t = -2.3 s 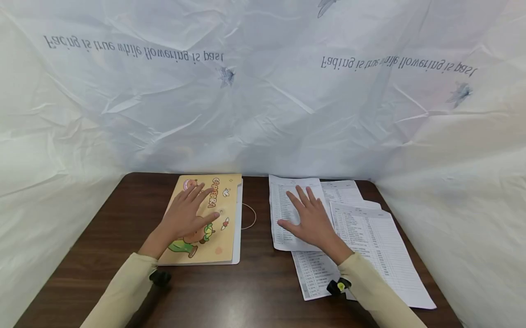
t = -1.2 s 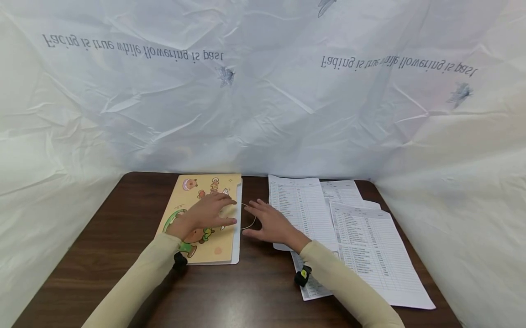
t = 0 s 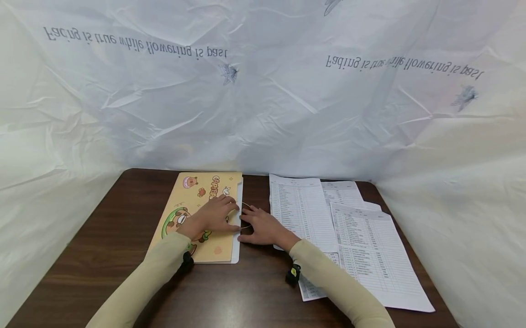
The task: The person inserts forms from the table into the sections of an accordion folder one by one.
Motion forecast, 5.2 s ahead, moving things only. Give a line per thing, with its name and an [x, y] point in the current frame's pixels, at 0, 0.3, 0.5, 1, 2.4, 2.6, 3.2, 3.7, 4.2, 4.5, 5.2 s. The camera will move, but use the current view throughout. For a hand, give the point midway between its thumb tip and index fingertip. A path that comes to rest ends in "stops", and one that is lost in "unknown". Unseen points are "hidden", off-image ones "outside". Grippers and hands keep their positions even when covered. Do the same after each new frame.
left hand: [240, 221] [237, 221] [238, 221] [238, 220] [227, 201] [225, 197] [214, 195] [206, 189] [200, 188] [197, 187] [191, 184]

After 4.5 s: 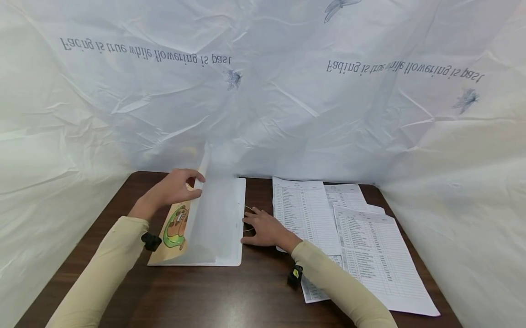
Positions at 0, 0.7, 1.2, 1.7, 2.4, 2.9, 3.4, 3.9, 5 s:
white printed form: [382, 258] [382, 258] [382, 258] [382, 258] [382, 258] [382, 258] [381, 257] [380, 256] [387, 234]
left hand: [202, 188] [196, 186] [193, 186] [192, 185] [190, 184] stops
right hand: [242, 232] [269, 219] [317, 215] [368, 218] [401, 241] [412, 255] [411, 257] [417, 258] [430, 237]

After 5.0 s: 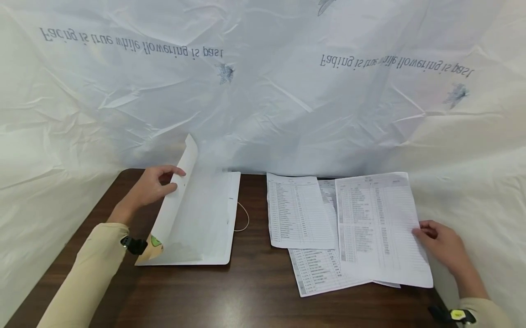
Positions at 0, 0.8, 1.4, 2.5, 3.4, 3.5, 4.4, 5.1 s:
white printed form: [380, 229] [368, 200] [348, 191] [314, 178] [279, 169] [275, 169] [240, 174] [228, 178]
right hand: [421, 231] [410, 202] [389, 193] [355, 176] [318, 165] [314, 164] [276, 164] [261, 167]

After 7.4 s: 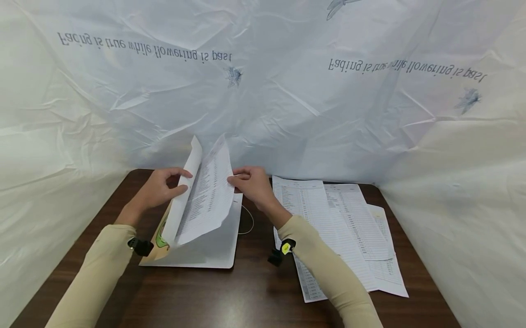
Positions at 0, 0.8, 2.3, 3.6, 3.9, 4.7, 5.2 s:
white printed form: [206, 193] [200, 197] [195, 199] [195, 202] stops
right hand: [229, 177] [217, 187] [208, 191] [203, 193] [206, 188] [257, 175] [295, 180]

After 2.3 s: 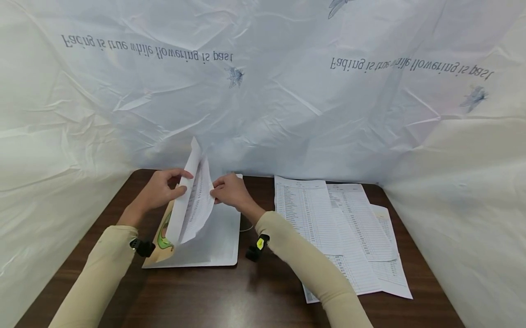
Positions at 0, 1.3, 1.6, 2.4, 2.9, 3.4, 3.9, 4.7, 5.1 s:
right hand: [209, 191] [205, 193] [208, 188] [259, 175] [297, 180] [320, 188] [333, 200] [335, 209] [335, 212]

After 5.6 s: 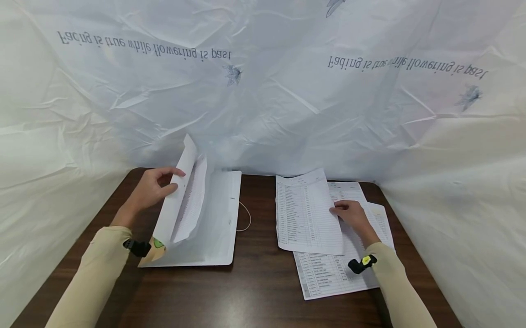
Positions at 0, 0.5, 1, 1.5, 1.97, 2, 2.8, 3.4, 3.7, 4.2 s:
white printed form: [307, 211] [308, 209] [309, 206] [310, 200] [306, 195] [305, 195] [285, 191] [267, 188] [259, 188] [248, 188]
right hand: [336, 209] [339, 207] [341, 205] [343, 201] [340, 197] [339, 197] [319, 189] [302, 185] [294, 183] [284, 181]

